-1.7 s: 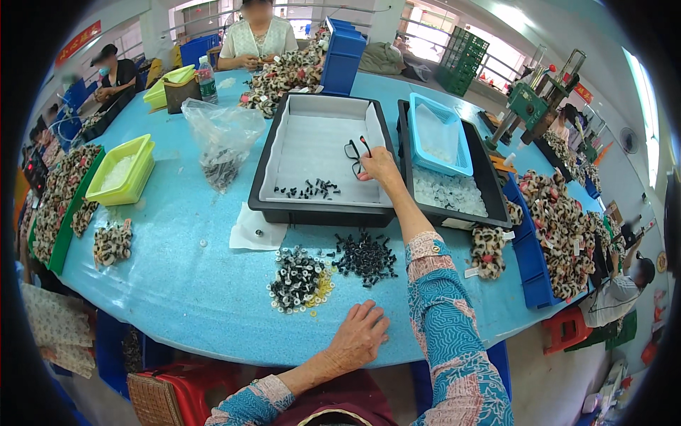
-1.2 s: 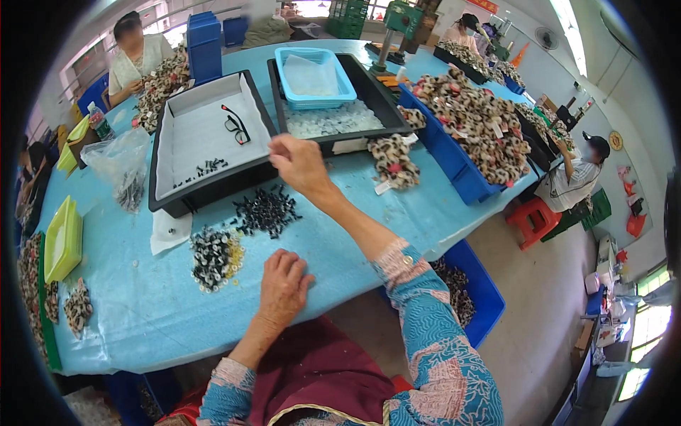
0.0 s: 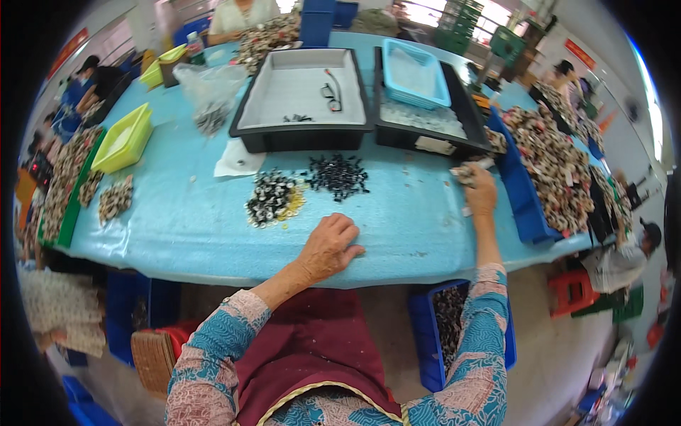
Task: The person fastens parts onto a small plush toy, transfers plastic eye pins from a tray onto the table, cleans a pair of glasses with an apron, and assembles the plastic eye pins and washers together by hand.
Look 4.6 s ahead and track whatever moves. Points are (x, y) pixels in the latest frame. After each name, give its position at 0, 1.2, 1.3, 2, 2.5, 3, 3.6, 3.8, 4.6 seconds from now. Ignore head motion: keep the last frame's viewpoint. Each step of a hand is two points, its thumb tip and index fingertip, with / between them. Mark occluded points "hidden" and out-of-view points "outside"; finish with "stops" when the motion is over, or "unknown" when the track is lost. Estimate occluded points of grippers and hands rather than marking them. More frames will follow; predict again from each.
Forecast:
leopard-print plush toy: (468, 174) (487, 180) stops
black plastic eye pin: hidden (367, 190) (363, 187) (299, 185) (322, 165) (328, 163) (323, 166) (324, 165) (308, 183)
left hand: (360, 251)/(356, 236) (291, 229)/(295, 219) (283, 226)/(287, 215) (293, 219)/(303, 210) (292, 191)/(294, 184) (295, 179)/(300, 171) (298, 190)/(298, 186) (297, 190)/(297, 183) (299, 176)/(296, 173)
right hand: (464, 180)/(468, 165) (371, 194)/(369, 183) (367, 196)/(366, 186) (305, 179)/(301, 180) (325, 166)/(322, 164) (330, 165)/(327, 161) (327, 168)/(322, 164) (327, 166)/(323, 163) (311, 181)/(312, 180)

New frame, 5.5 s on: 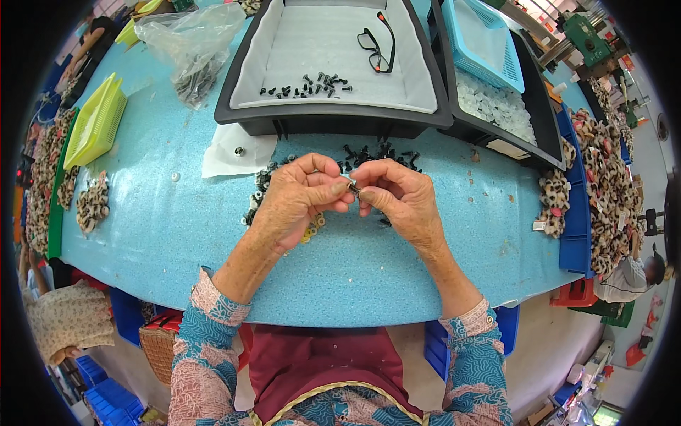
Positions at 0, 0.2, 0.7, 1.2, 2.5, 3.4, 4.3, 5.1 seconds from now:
black plastic eye pin: (354, 189) (355, 187) (357, 183) (353, 196) (332, 224) (333, 212) (336, 201) (428, 199)
small white washer: hidden hidden hidden hidden (312, 209) (328, 206) hidden hidden
left hand: (347, 182)/(336, 172) (347, 194)/(335, 179) (344, 175)/(349, 171) (349, 189)/(348, 185) (302, 206)/(315, 204) (322, 208)/(332, 199) (283, 190)/(298, 185) (297, 182)/(294, 175)
right hand: (362, 191)/(353, 180) (355, 201)/(347, 194) (367, 184)/(364, 177) (357, 194)/(350, 185) (340, 216)/(339, 197) (345, 213)/(343, 193) (333, 197)/(327, 199) (481, 186)/(477, 177)

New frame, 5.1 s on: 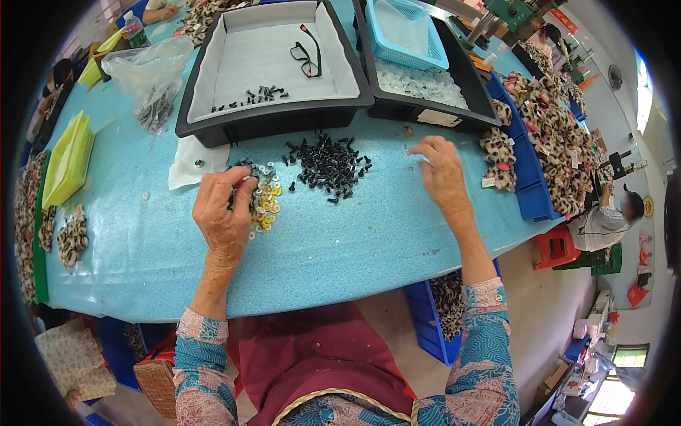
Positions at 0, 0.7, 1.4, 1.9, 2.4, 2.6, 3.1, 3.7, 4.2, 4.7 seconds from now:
black plastic eye pin: (367, 173) (423, 166) stops
black plastic eye pin: hidden (346, 166) (286, 204) (286, 200) (283, 207) (287, 203) (281, 209) (293, 183) (301, 176) (299, 178)
left hand: (250, 180)/(246, 172) (245, 232)/(243, 226) (255, 230)/(250, 225) (272, 197)/(267, 190) (276, 202)/(270, 197) (280, 198)/(283, 200) (273, 200)/(278, 215) (279, 204)/(282, 186) (279, 212)/(275, 201) (267, 198)/(264, 196)
right hand: (423, 159)/(417, 151) (347, 162)/(348, 164) (290, 207)/(282, 197) (293, 201)/(290, 195) (288, 207)/(287, 203) (294, 202)/(292, 200) (286, 214)/(287, 202) (295, 184)/(295, 177) (303, 174)/(304, 173) (305, 178)/(302, 176)

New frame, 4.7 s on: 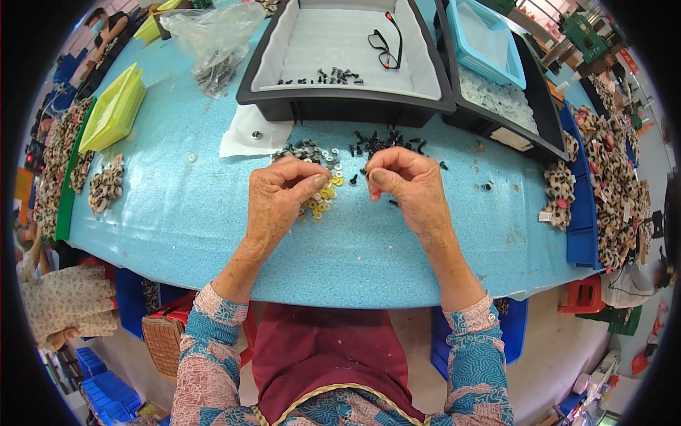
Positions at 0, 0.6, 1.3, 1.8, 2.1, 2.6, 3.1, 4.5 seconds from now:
black plastic eye pin: (365, 171) (366, 170) (336, 196) (336, 194) (338, 194) (377, 172) hidden hidden
small white washer: hidden hidden (327, 198) (335, 196) (339, 198) (374, 171) hidden hidden
left hand: (324, 185)/(321, 182) (292, 195)/(290, 186) (318, 196)/(324, 191) (334, 201)/(340, 190) (334, 196)/(340, 190) (337, 182)/(335, 171) (335, 197)/(330, 175) (334, 207)/(330, 195)
right hand: (371, 173)/(368, 169) (370, 169)/(369, 166) (345, 198)/(343, 194) (346, 198)/(344, 193) (345, 200)/(338, 189) (379, 161)/(372, 169) (442, 188)/(439, 195) (398, 38)/(405, 42)

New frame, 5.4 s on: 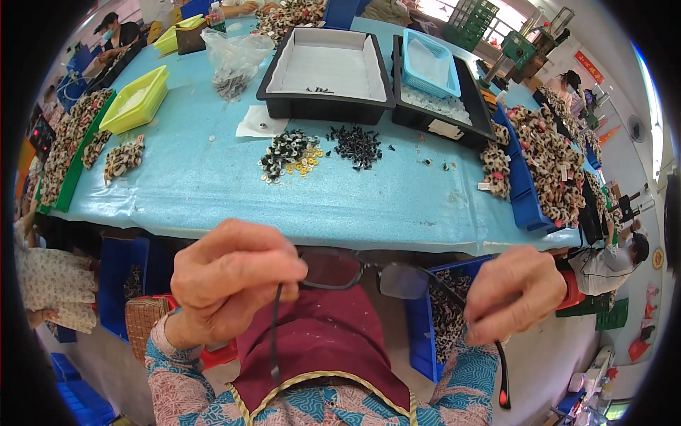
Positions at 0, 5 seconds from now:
left hand: (283, 279)/(301, 266) (94, 411)/(108, 392)
right hand: (484, 333)/(477, 334) (586, 330)/(595, 330)

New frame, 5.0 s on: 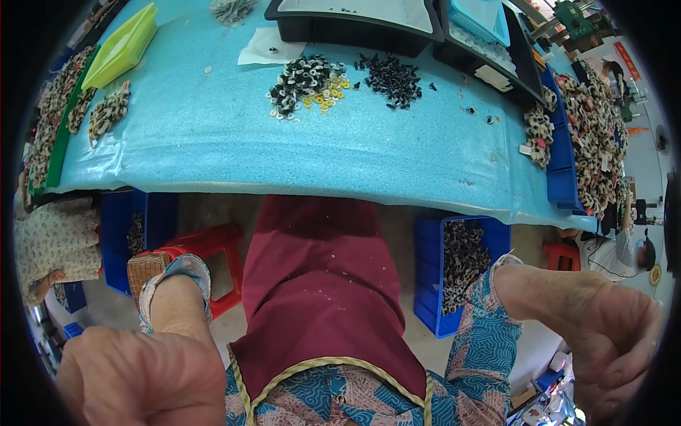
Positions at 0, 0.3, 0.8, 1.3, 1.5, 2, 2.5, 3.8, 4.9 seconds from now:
black plastic eye pin: hidden hidden hidden hidden hidden hidden (394, 106) (371, 71) (359, 81)

